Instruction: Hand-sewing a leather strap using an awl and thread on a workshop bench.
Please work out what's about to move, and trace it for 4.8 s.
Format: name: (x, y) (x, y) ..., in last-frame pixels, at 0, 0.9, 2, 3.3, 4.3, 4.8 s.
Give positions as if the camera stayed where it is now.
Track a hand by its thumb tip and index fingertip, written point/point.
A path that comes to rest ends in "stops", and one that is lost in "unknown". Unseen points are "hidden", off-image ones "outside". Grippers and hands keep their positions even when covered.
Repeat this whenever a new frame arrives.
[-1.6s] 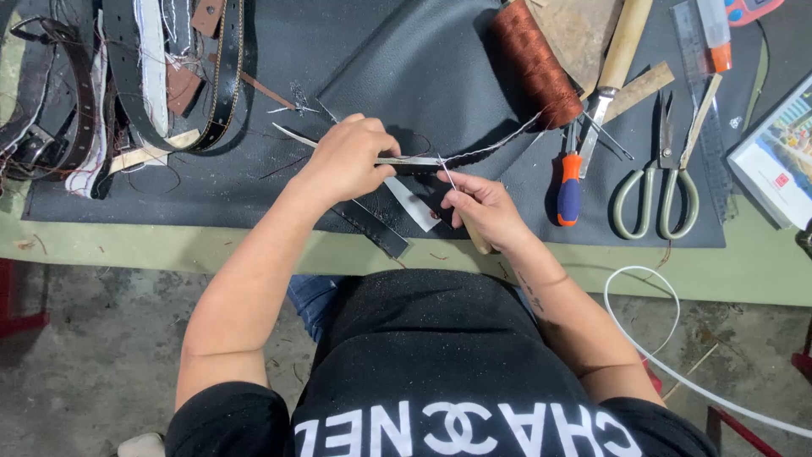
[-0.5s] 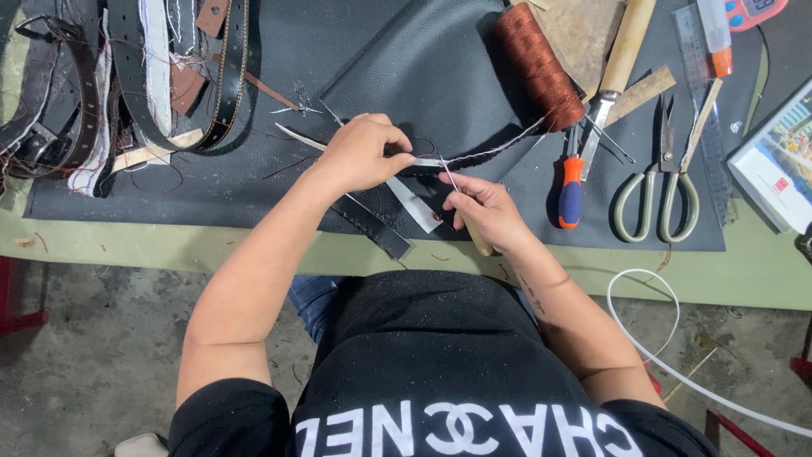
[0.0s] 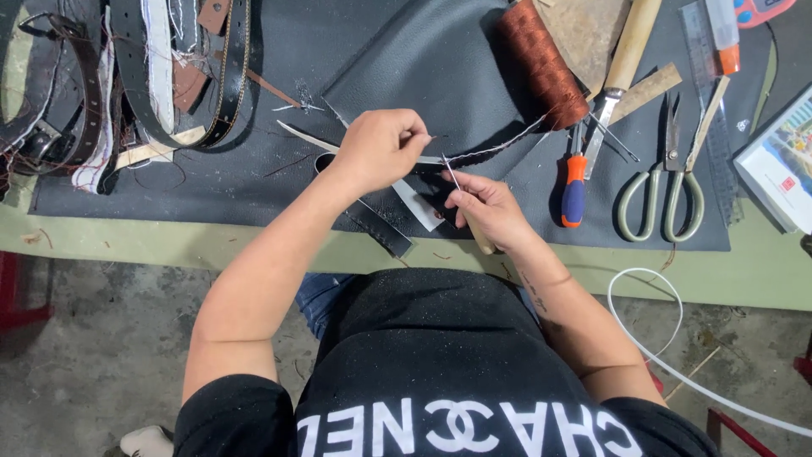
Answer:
length of brown thread: (431, 137) (440, 151) (439, 154) (441, 155) (440, 143) (443, 134)
left hand: (421, 138)/(422, 146) (434, 147)/(436, 152) (433, 156)/(436, 160) (436, 154)/(438, 155) (434, 136)/(453, 121) (435, 122)/(451, 99)

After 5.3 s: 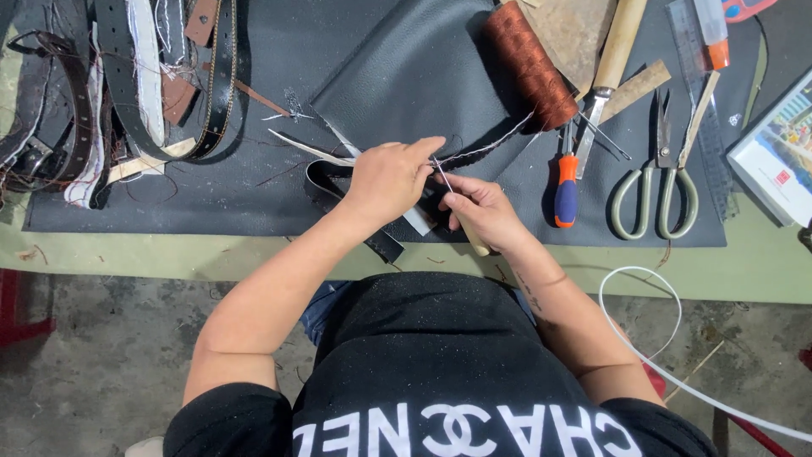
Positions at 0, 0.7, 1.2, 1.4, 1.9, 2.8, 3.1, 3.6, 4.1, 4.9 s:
length of brown thread: (441, 147) (434, 156) (437, 159) (440, 160) (432, 162) (429, 161) (428, 163) (435, 162) stops
left hand: (427, 168)/(438, 141) (423, 164)/(431, 151) (427, 174)/(457, 150) (428, 174)/(460, 161) (426, 166)/(428, 165) (420, 161)/(418, 164) (421, 168)/(417, 174) (424, 164)/(426, 163) (436, 165)/(427, 172) (436, 164)/(439, 159)

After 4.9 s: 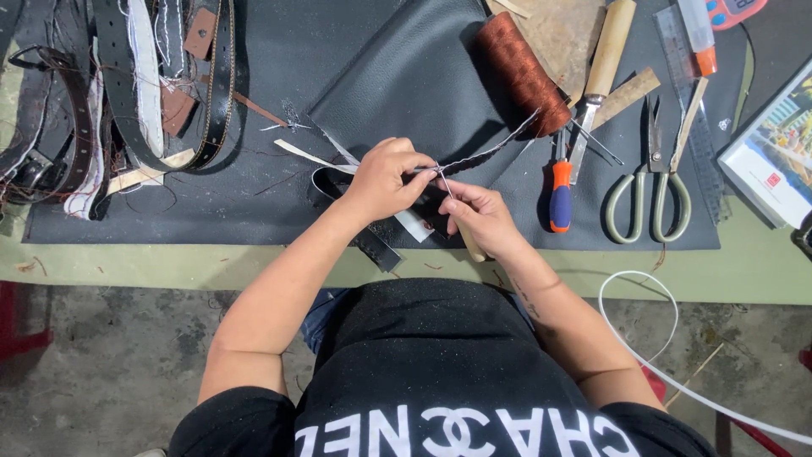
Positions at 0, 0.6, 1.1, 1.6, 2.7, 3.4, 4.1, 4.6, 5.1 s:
wooden-handled awl: (461, 226) (463, 227) (466, 228) (469, 229) (474, 223) (501, 205) (492, 207) stops
length of brown thread: (434, 169) hidden hidden hidden hidden (454, 188) (448, 178) stops
left hand: (431, 171)/(434, 166) (429, 166)/(431, 171) (432, 163)/(430, 169) (433, 161)/(429, 168) (433, 159)/(429, 160) (425, 168)/(423, 151) (405, 173)/(399, 178) (405, 172)/(398, 178) (414, 177)/(408, 173)
right hand: (448, 203)/(439, 181) (450, 201)/(440, 179) (451, 204)/(443, 177) (452, 208)/(448, 179) (455, 200)/(449, 179) (473, 202)/(477, 196) (462, 190)/(467, 193) (466, 187)/(469, 190) (459, 186)/(463, 186)

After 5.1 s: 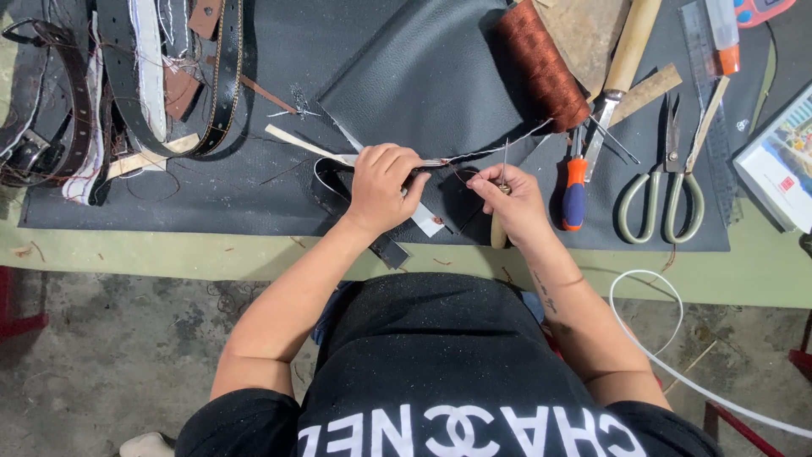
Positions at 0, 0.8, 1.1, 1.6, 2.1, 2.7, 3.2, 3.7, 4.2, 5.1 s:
black leather strap with white lining: (419, 163) (426, 163) (426, 162) (427, 164) (425, 162) (427, 162) (428, 160) (437, 163) (430, 163) (426, 162)
wooden-handled awl: (500, 204) (498, 204) (498, 202) (498, 203) (510, 211) (704, 215) (719, 195) (468, 171) (574, 203) (758, 199)
length of brown thread: (459, 174) (458, 174) (459, 173) (460, 174) (464, 174) (551, 175) (548, 181) (544, 182) (514, 157) (522, 178)
left hand: (427, 170)/(421, 167) (442, 163)/(445, 158) (440, 159)/(442, 160) (434, 156)/(438, 161) (432, 169)/(435, 160) stops
right hand: (472, 180)/(476, 181) (471, 180)/(474, 179) (470, 182)/(474, 181) (469, 186)/(472, 186) (494, 181)/(497, 193) (733, 170)/(740, 177) (710, 154)/(743, 132) (453, 174)/(458, 168) (573, 152)/(571, 166) (726, 166)/(770, 160)

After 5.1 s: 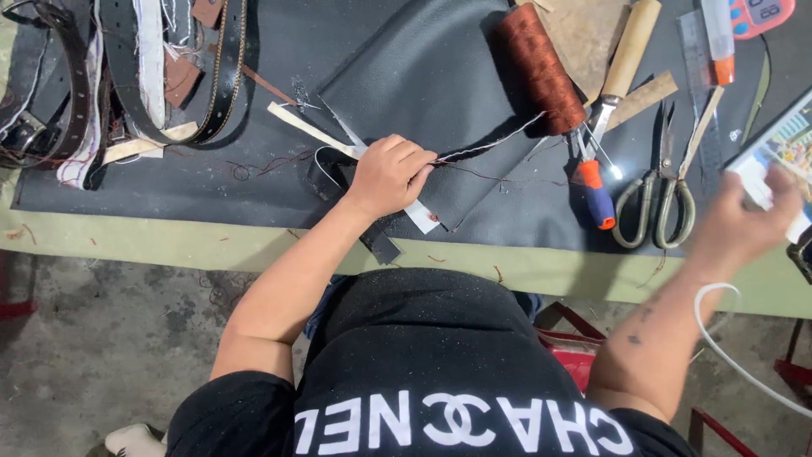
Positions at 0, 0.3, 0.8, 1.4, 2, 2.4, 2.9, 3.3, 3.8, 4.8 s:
wooden-handled awl: (749, 206) (502, 182) (498, 174) (612, 168) (711, 181) (510, 182) (470, 167) (471, 168) (509, 170) (592, 177)
length of brown thread: (520, 179) (503, 174) (465, 164) (535, 178) (553, 165) (561, 172) (550, 168) (550, 168) (479, 162) (521, 165)
right hand: (719, 173)/(761, 168) (466, 179)/(477, 163) (477, 170)/(483, 169) (595, 146)/(593, 150) (683, 150)/(692, 158) (477, 183)/(482, 163) (450, 172)/(461, 161) (458, 167)/(464, 169) (486, 166)/(494, 165) (564, 169)/(571, 167)

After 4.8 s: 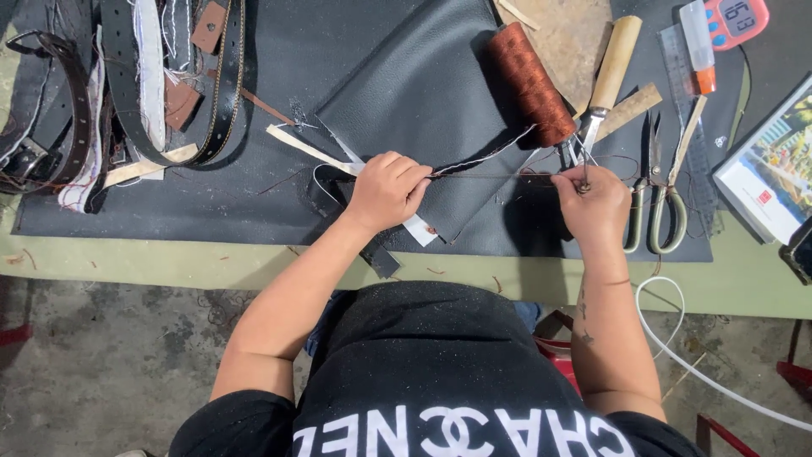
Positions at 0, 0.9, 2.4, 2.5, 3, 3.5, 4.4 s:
wooden-handled awl: (584, 187) (465, 179) stops
length of brown thread: (514, 176) (534, 189) (534, 189) (534, 189) (534, 189) (534, 189) (453, 181)
left hand: (426, 177)/(428, 173) (399, 189)/(396, 182) (385, 175)/(391, 171) (379, 173)/(383, 164) (420, 186)/(423, 169) (425, 178)/(425, 170) (427, 176)/(428, 176)
right hand: (556, 179)/(563, 177) (444, 182)/(443, 163) (444, 183)/(443, 170) (444, 183)/(443, 171) (444, 184)/(446, 170) (449, 186)/(455, 180) (457, 182)/(463, 187)

